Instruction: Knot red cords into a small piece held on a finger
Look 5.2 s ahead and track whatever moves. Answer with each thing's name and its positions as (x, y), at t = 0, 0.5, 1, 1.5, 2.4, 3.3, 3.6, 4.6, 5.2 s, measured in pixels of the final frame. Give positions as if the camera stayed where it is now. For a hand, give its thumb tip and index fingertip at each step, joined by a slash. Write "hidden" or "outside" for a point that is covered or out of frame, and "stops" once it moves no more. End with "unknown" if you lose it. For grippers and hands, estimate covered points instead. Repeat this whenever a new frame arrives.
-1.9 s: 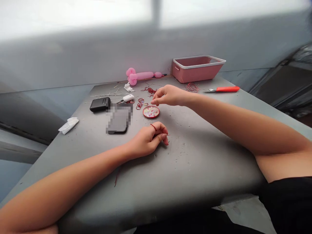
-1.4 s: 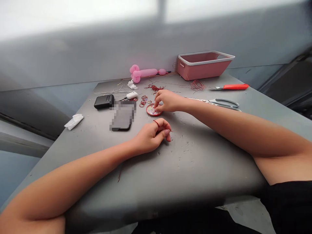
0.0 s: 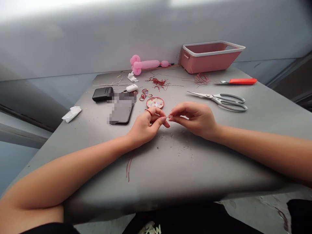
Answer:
right hand: (170, 119)/(171, 118) (170, 121)/(171, 119) (170, 121)/(171, 122) (170, 124)/(167, 116) (175, 108)/(176, 109) (174, 119)/(174, 112) (173, 120)/(172, 114) (172, 120)/(170, 116) (173, 119)/(167, 108)

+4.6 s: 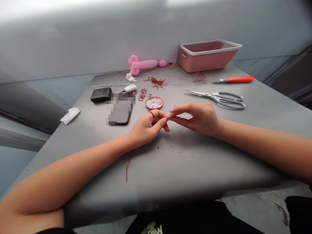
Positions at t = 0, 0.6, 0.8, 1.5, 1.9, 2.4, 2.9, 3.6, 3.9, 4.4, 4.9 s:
red cords: (167, 118) (166, 115) (165, 115) (169, 118) (168, 110) (167, 105) (165, 118) (162, 116) (162, 115) (165, 119) (164, 116)
small pale bead: (169, 118) (169, 118) (169, 118) (170, 118) (165, 114) (163, 108) (167, 118) hidden hidden hidden hidden
left hand: (168, 119)/(167, 122) (167, 116)/(166, 116) (166, 117)/(164, 117) (170, 118)/(168, 121) (164, 115)/(164, 118) (160, 114)/(164, 111) (164, 120)/(166, 118) (157, 117)/(156, 117) (156, 116)/(154, 117) (164, 120)/(161, 119) (162, 116)/(162, 115)
right hand: (171, 119)/(169, 116) (172, 118)/(166, 108) (172, 117)/(167, 107) (174, 116)/(171, 121) (180, 101)/(183, 104) (184, 98)/(184, 99) (173, 118)/(173, 120) (174, 114)/(171, 118) (172, 116)/(169, 118) (170, 119)/(168, 121) (174, 115)/(172, 118)

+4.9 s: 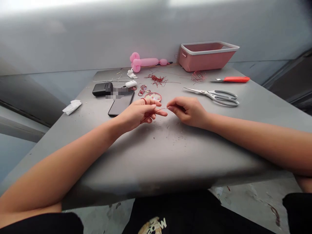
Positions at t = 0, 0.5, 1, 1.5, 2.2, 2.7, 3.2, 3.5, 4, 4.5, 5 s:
red cords: (161, 108) (164, 102) (163, 95) (163, 102) (162, 102) (163, 103) (162, 105) (160, 106) (161, 108) (165, 102) (169, 101)
left hand: (159, 107)/(159, 107) (152, 94)/(152, 95) (143, 86)/(144, 89) (160, 101)/(156, 99) (159, 101)/(152, 97) (161, 102)/(153, 98) (154, 97)/(149, 97) (154, 100)/(141, 95) (159, 103)/(152, 97) (163, 105)/(161, 104) (165, 102)/(164, 109)
right hand: (171, 108)/(169, 111) (171, 103)/(173, 107) (172, 99)/(174, 104) (167, 105)/(169, 111) (166, 105)/(169, 112) (166, 106)/(169, 111) (167, 109)/(167, 113) (167, 112)/(167, 116) (168, 113)/(166, 116) (171, 107)/(171, 110) (175, 104)/(171, 104)

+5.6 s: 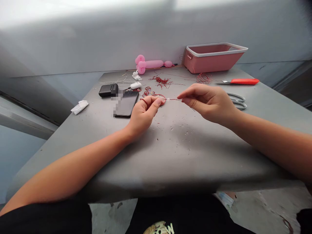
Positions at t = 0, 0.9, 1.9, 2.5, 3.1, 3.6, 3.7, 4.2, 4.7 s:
left hand: (164, 98)/(162, 106) (159, 96)/(159, 104) (165, 102)/(174, 99) (167, 103)/(174, 101) (168, 104)/(172, 100) (170, 103)/(175, 98) (169, 102)/(171, 94) (170, 102)/(167, 107) (170, 105)/(164, 106)
right hand: (182, 101)/(178, 100) (186, 96)/(185, 92) (184, 102)/(181, 105) (185, 102)/(182, 104) (186, 100)/(187, 102) (184, 104)/(178, 105) (186, 102)/(178, 103) (189, 106)/(178, 109) (168, 126)/(169, 94)

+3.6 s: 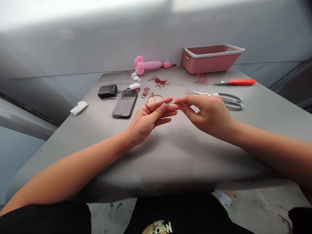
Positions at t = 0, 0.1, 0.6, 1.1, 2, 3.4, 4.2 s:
red cords: (171, 104) (170, 103) (172, 103) (167, 104) (169, 110) (169, 113) (168, 109)
small pale bead: (168, 105) (166, 104) (169, 104) (167, 103) (170, 101) (168, 113) (169, 109)
left hand: (167, 104)/(172, 99) (166, 103)/(168, 95) (166, 103)/(164, 108) (167, 106)/(161, 107) (170, 103)/(173, 105) (169, 111)/(165, 112) (170, 108)/(168, 111)
right hand: (181, 105)/(175, 106) (183, 103)/(175, 104) (185, 107)/(174, 110) (165, 126)/(166, 96) (170, 118)/(165, 102) (173, 116)/(178, 121) (178, 113)/(177, 102)

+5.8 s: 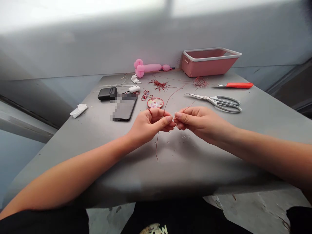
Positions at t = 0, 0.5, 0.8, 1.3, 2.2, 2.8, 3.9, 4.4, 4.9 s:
red cords: (173, 118) (170, 114) (172, 116) (170, 122) (169, 117) (168, 113) (171, 115) stops
small pale bead: (173, 118) (169, 113) (172, 116) (173, 121) (167, 117) (167, 113) (173, 114) stops
left hand: (176, 118)/(172, 120) (170, 114)/(169, 117) (173, 118)/(172, 121) (177, 122)/(175, 127) (167, 117)/(165, 120) (168, 115)/(167, 117) (174, 117)/(172, 115) (174, 118)/(169, 113) (171, 115)/(167, 110)
right hand: (172, 116)/(178, 126) (186, 103)/(185, 92) (184, 111)/(178, 110) (182, 121)/(178, 126) (170, 117)/(174, 126) (178, 115)/(177, 96) (174, 111)/(177, 118) (176, 120)/(176, 122) (174, 120)/(173, 122)

